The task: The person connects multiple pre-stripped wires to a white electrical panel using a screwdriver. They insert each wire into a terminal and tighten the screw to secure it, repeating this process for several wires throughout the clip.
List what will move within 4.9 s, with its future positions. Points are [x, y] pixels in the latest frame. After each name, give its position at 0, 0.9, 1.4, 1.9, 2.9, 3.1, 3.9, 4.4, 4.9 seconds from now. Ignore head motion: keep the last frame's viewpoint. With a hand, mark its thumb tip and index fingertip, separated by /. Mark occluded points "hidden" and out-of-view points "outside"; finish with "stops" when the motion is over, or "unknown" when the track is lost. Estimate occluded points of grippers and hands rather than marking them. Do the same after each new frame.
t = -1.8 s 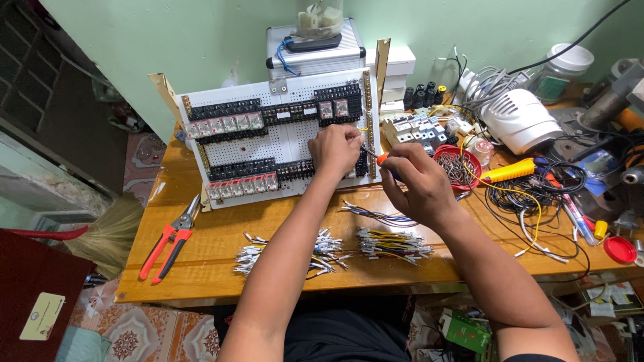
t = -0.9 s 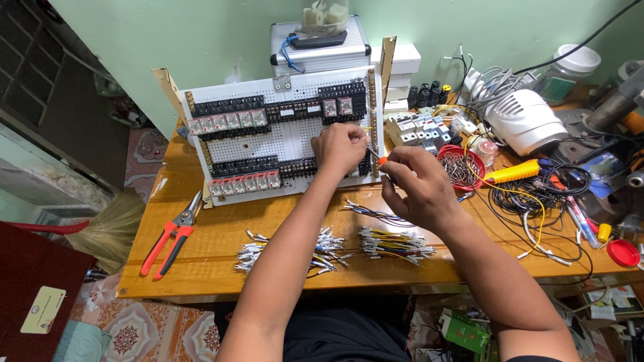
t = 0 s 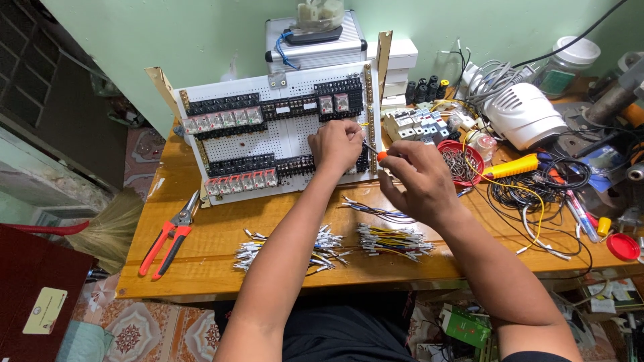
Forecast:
orange and blue screwdriver: [383, 157] [382, 154] [380, 158] [389, 165] [387, 167] [385, 164] [392, 151] [419, 161] [379, 122]
right hand: [384, 170]/[381, 165] [380, 166]/[380, 163] [379, 173]/[371, 168] [397, 172]/[377, 165] [390, 178]/[382, 162] [390, 177]/[382, 161] [398, 167]/[407, 146] [454, 158]/[449, 131] [367, 130]/[366, 121]

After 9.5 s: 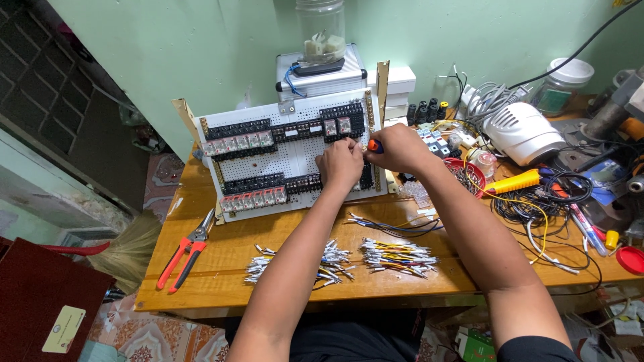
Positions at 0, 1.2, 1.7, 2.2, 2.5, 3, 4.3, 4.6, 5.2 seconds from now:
orange and blue screwdriver: [375, 147] [398, 131] [455, 138] [449, 149] [442, 147] [441, 148] [410, 177] [386, 201] [405, 188]
short yellow wire: hidden hidden hidden hidden hidden hidden [381, 181] [368, 181] [376, 188]
left hand: [357, 146]/[359, 152] [360, 150]/[360, 153] [371, 160]/[369, 152] [390, 257]/[389, 244] [398, 255]/[398, 248] [397, 239]/[399, 243] [381, 198]/[380, 194] [373, 186]/[369, 184] [384, 197]/[380, 191]
right hand: [368, 158]/[371, 151] [381, 138]/[383, 140] [429, 136]/[429, 138] [424, 144]/[435, 153] [424, 143]/[425, 146] [422, 145]/[425, 145] [386, 170]/[385, 169] [375, 203]/[375, 199] [382, 187]/[386, 192]

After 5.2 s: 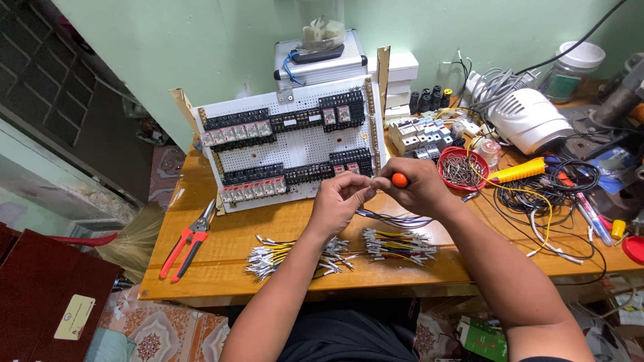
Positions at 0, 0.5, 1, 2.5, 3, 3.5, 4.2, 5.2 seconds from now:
orange and blue screwdriver: [399, 180] [410, 161] [403, 175] [414, 154] [426, 140] [388, 122] [378, 124] [364, 133]
short yellow wire: [370, 180] [377, 180] [371, 184] [356, 133] stops
left hand: [378, 189]/[375, 183] [371, 185]/[372, 183] [375, 193]/[374, 184] [357, 142]/[359, 142] [356, 140]/[358, 142] stops
right hand: [376, 179]/[380, 184] [384, 159]/[384, 169] [372, 179]/[372, 179] [394, 154]/[394, 141] [402, 142]/[407, 132] [366, 122]/[370, 121] [358, 122]/[362, 121] [358, 134]/[352, 128]

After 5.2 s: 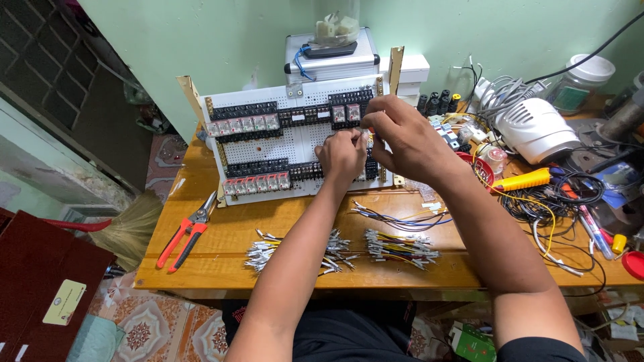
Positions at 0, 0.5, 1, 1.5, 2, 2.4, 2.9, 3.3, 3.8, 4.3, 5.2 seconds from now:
right hand: [371, 133]/[366, 126] [377, 129]/[367, 121] [373, 131]/[369, 124] [376, 135]/[368, 126] [375, 135]/[368, 125] [373, 135]/[369, 126] [368, 136]/[366, 129] [375, 130]/[373, 119] [377, 133]/[372, 118] [373, 130]/[380, 125] [372, 133]/[381, 126]

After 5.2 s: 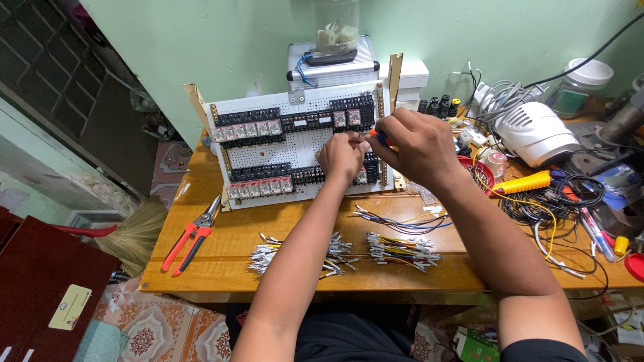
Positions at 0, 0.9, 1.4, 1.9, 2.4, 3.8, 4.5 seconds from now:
orange and blue screwdriver: [377, 135] [387, 129] [388, 130] [387, 134] [401, 144] [383, 165] [388, 163]
right hand: [373, 136]/[381, 129] [378, 131]/[391, 122] [380, 131]/[391, 122] [380, 133]/[389, 123] [395, 144]/[404, 138] [380, 172]/[380, 170] [380, 168]/[379, 170]

